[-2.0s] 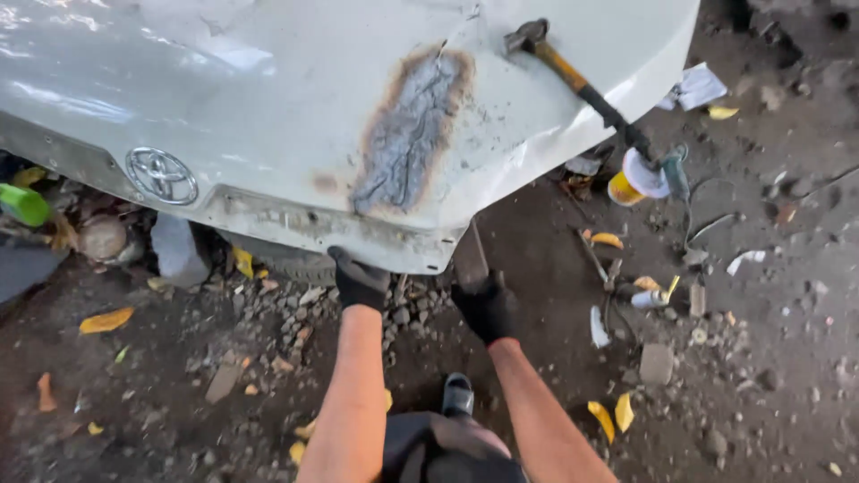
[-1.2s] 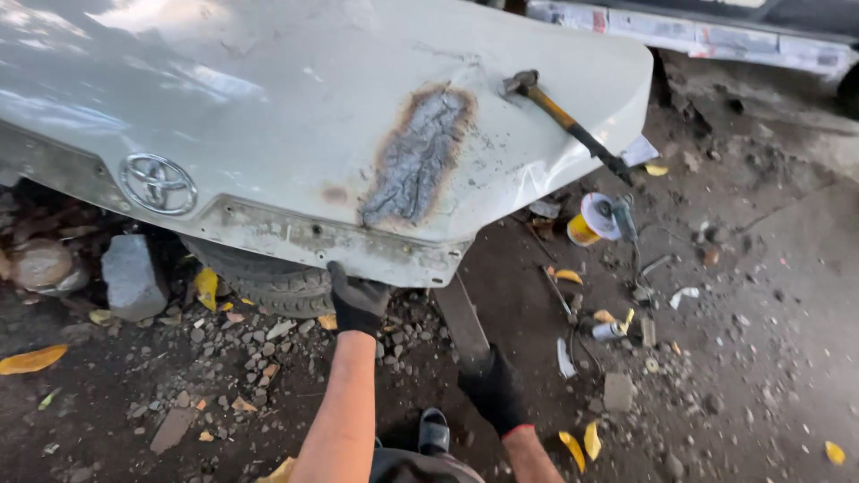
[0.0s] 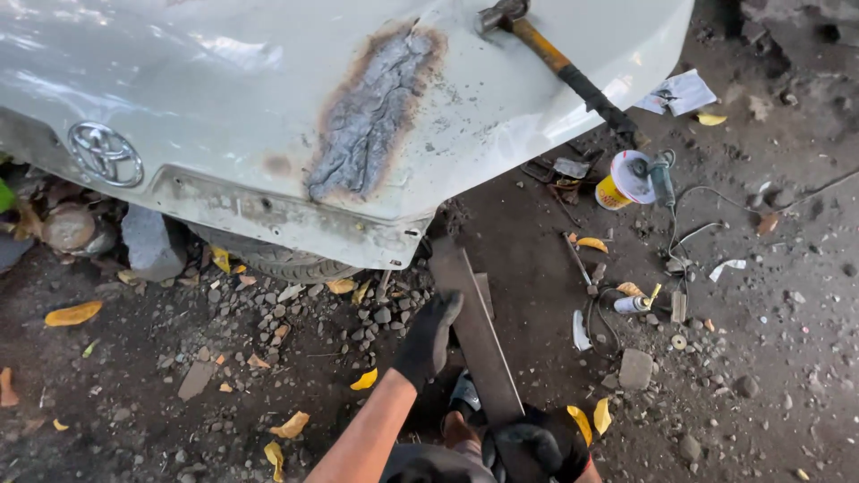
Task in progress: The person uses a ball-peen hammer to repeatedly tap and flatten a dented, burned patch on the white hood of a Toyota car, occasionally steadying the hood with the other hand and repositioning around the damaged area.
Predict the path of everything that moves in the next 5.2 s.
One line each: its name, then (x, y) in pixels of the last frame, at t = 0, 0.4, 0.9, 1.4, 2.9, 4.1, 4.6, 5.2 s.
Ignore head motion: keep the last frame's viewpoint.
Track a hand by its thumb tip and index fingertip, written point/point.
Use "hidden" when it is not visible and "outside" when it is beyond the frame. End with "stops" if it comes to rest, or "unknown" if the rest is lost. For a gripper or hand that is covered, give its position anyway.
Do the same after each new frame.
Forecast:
flat dark metal bar: (483, 356) (463, 320) (459, 271) (444, 267) (438, 275) (443, 260) stops
left hand: (454, 303)/(459, 300) (437, 262)/(438, 242) (445, 249)/(446, 236) (433, 264)/(435, 264) (310, 239)/(349, 223) (308, 239)/(349, 227) (313, 243)/(346, 234) (321, 242)/(359, 239)
right hand: (510, 479)/(497, 468) (489, 375)/(474, 369) (463, 305)/(446, 313) (433, 323)/(446, 302) (421, 305)/(452, 287) (424, 301)/(461, 276) (420, 297)/(459, 274) (422, 283)/(449, 275)

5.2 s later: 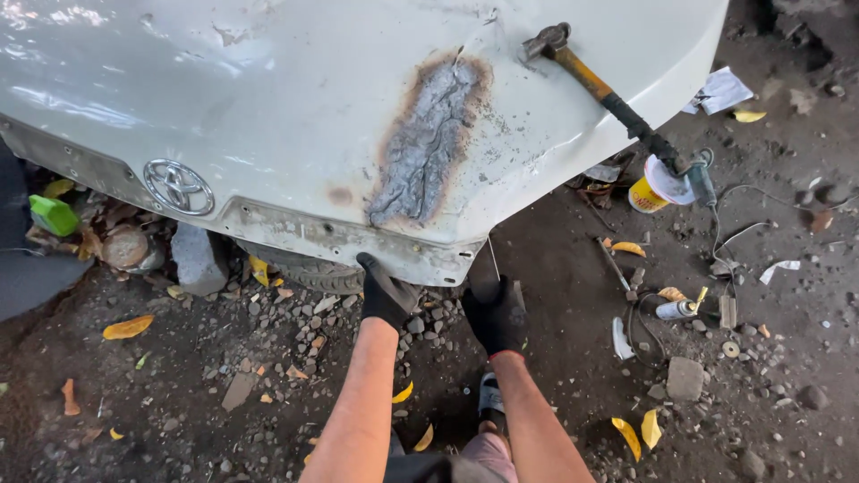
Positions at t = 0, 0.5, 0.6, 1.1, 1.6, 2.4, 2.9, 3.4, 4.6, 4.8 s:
ball-peen hammer with yellow and black handle: (607, 97) (607, 97) (607, 97) (607, 97) (607, 97) (607, 97) (607, 97) (607, 97) (568, 77) (565, 70)
flat dark metal bar: (483, 268) (487, 274) (486, 273) (479, 272) (480, 279) (479, 292) (476, 295) (458, 298) (444, 321) (444, 324)
left hand: (358, 254)/(395, 248) (388, 268)/(404, 277) (426, 279)/(441, 295) (478, 303)/(472, 292) (471, 312)/(477, 298) (356, 248)/(401, 232) (359, 254)/(400, 243) (469, 342)/(461, 316) (471, 334)/(422, 326) (471, 328)/(419, 320)
right hand: (466, 291)/(492, 281) (469, 302)/(497, 284) (470, 302)/(499, 283) (476, 305)/(497, 291) (475, 301)/(489, 296) (458, 297)/(486, 280) (458, 294)/(469, 269) (453, 301)/(456, 296) (558, 89)/(581, 50) (549, 71)/(548, 72)

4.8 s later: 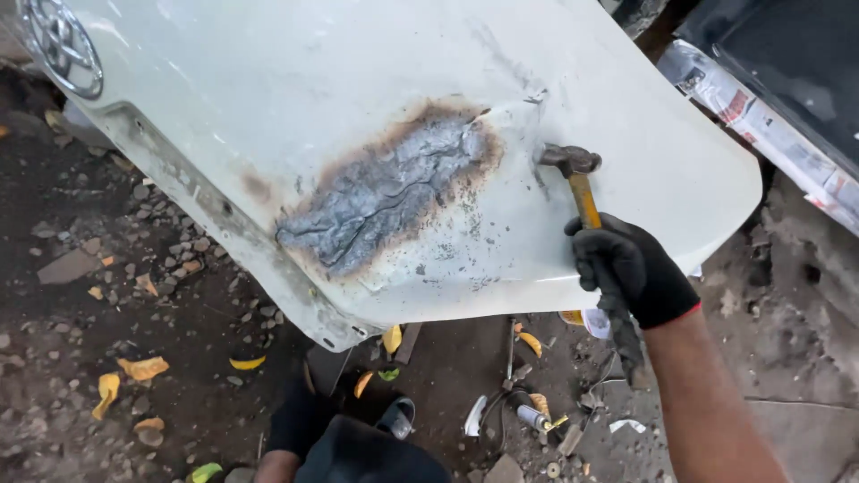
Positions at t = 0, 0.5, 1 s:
ball-peen hammer with yellow and black handle: (597, 241) (551, 155) (529, 144)
left hand: (348, 390)/(305, 347) (347, 390)/(312, 350) (343, 373)/(302, 342)
right hand: (581, 231)/(581, 226) (534, 138)/(539, 128) (521, 133)/(527, 125)

